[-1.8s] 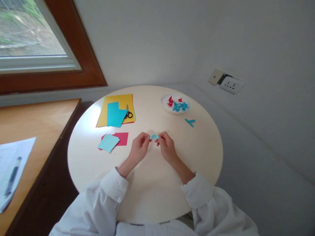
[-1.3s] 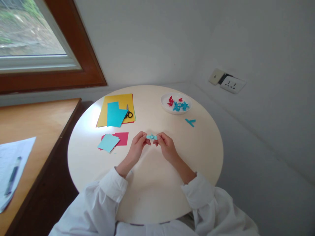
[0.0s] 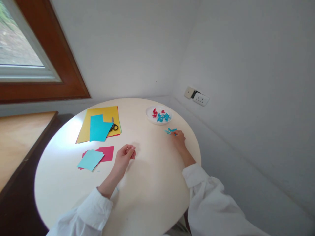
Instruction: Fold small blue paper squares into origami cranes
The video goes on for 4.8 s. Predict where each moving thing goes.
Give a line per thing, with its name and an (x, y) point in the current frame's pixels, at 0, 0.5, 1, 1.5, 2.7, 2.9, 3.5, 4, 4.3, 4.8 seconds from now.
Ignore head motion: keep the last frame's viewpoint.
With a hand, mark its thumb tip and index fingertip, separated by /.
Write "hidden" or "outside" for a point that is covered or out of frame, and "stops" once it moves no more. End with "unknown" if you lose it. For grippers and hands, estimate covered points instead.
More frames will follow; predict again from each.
blue rectangular paper sheet: (101, 131) (101, 131) (101, 131) (101, 131) (101, 131) (102, 130) (108, 126) (139, 165) (141, 165) (142, 161)
left hand: (136, 147)/(135, 150) (137, 148)/(136, 150) (137, 149)/(136, 151) (138, 150)/(136, 151) (112, 136)/(104, 129) (108, 137)/(104, 131) (103, 129)/(106, 128) (124, 161)/(133, 159) (126, 168)/(133, 159) (135, 180)/(140, 165)
right hand: (172, 132)/(172, 135) (173, 132)/(173, 132) (170, 132)/(171, 132) (170, 130)/(169, 131) (157, 149)/(156, 149) (157, 149)/(156, 150) (154, 148)/(155, 139) (155, 160)/(151, 163) (157, 166)/(153, 168) (155, 167)/(152, 167)

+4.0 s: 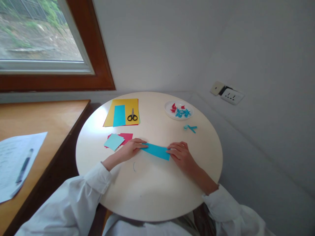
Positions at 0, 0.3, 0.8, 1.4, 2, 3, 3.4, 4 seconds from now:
blue rectangular paper sheet: (156, 151) (158, 152) (158, 150) (155, 145) (156, 143) stops
left hand: (141, 148)/(149, 147) (143, 153)/(149, 148) (150, 166)/(155, 153) (154, 157)/(156, 155) (143, 136)/(145, 137) (105, 145)/(108, 147) (122, 144)/(124, 148) (134, 148)/(135, 149)
right hand: (171, 152)/(166, 154) (171, 158)/(167, 159) (170, 159)/(166, 158) (167, 154)/(165, 155) (143, 174)/(138, 164) (126, 172)/(125, 163) (186, 167)/(179, 159) (200, 134)/(193, 132)

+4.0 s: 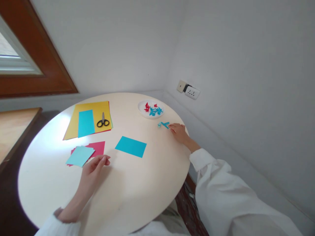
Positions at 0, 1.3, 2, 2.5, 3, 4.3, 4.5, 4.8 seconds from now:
narrow blue paper strips: (165, 125) (167, 124) (176, 130) stops
left hand: (107, 158)/(109, 159) (106, 158)/(108, 161) (106, 158)/(108, 160) (106, 158)/(108, 161) (116, 156)/(118, 157) (139, 161)/(139, 153) (137, 157)/(138, 154) (134, 154)/(136, 155)
right hand: (172, 129)/(167, 128) (168, 126)/(165, 125) (182, 131)/(178, 129) (180, 130)/(173, 128) (180, 128)/(174, 126) (142, 158)/(140, 152) (142, 155)/(140, 151) (144, 152)/(142, 150)

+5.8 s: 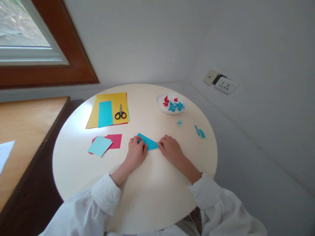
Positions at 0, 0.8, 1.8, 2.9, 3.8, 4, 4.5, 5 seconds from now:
left hand: (146, 145)/(145, 148) (146, 145)/(144, 148) (146, 145)/(146, 141) (145, 146)/(150, 141) stops
right hand: (159, 143)/(160, 145) (159, 143)/(160, 146) (159, 143)/(160, 146) (159, 143)/(160, 145) (161, 144)/(162, 144) (163, 144)/(162, 144) (165, 149)/(157, 146) (155, 155)/(150, 150)

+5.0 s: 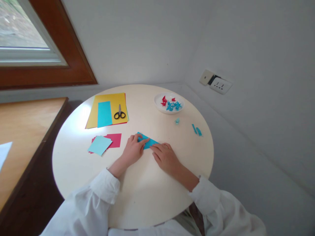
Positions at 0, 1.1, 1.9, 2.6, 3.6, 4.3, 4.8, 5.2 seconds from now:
left hand: (143, 144)/(149, 140) (146, 147)/(149, 140) (139, 147)/(147, 141) (154, 160)/(152, 149) (149, 157)/(151, 148) (147, 156)/(148, 146) (146, 155)/(148, 148) (142, 152)/(146, 149)
right hand: (154, 153)/(149, 148) (163, 150)/(158, 148) (158, 155)/(149, 149) (159, 155)/(150, 148) (155, 154)/(151, 145) (156, 154)/(152, 147) stops

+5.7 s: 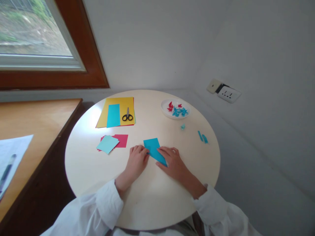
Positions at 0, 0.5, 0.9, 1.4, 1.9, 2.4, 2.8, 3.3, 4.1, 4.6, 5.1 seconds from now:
blue rectangular paper sheet: (154, 149) (154, 149) (154, 149) (152, 146) (157, 146) (156, 143) (157, 144) (153, 136) stops
left hand: (148, 154)/(150, 154) (149, 156)/(152, 153) (150, 155)/(152, 155) (151, 155)/(153, 154) (151, 143)/(152, 146) (148, 140)/(150, 138) (147, 145)/(152, 142) (149, 141)/(149, 145) (148, 140)/(147, 144) (149, 141)/(147, 145) (151, 142)/(146, 147)
right hand: (158, 161)/(157, 150) (158, 161)/(156, 152) (158, 162)/(156, 153) (161, 156)/(157, 155) (163, 143)/(162, 137) (160, 139)/(160, 141) (161, 139)/(161, 141) (159, 142)/(159, 139) (158, 143)/(157, 141) (159, 141)/(159, 142) (158, 141)/(160, 143)

